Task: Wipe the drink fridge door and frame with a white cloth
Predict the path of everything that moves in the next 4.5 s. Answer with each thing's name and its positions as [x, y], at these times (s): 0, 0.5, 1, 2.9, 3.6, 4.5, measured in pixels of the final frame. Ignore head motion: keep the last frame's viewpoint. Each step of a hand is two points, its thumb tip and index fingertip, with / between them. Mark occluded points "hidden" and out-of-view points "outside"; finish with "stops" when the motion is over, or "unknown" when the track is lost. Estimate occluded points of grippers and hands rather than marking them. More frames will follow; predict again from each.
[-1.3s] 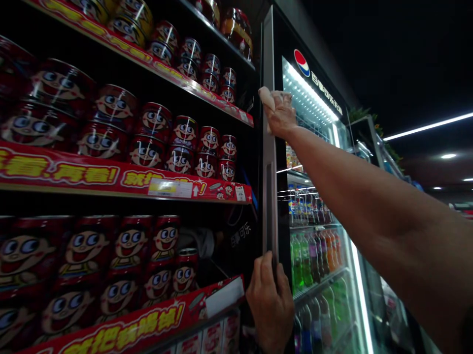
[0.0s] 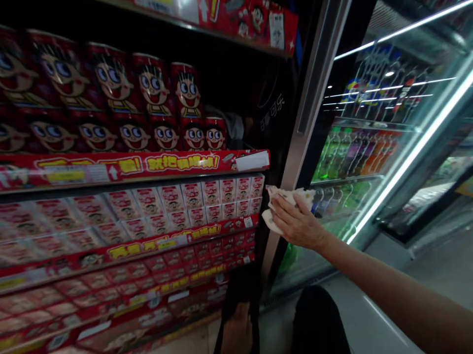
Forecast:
white cleaning cloth: [285, 205] [271, 268] hidden [288, 334] stops
left hand: [244, 314]/[250, 301] [247, 321]/[254, 309] [250, 312]/[255, 305] [277, 330]/[273, 322] [275, 324]/[269, 320] [276, 322]/[273, 325]
right hand: [278, 224]/[272, 213] [266, 288]/[257, 282] unknown

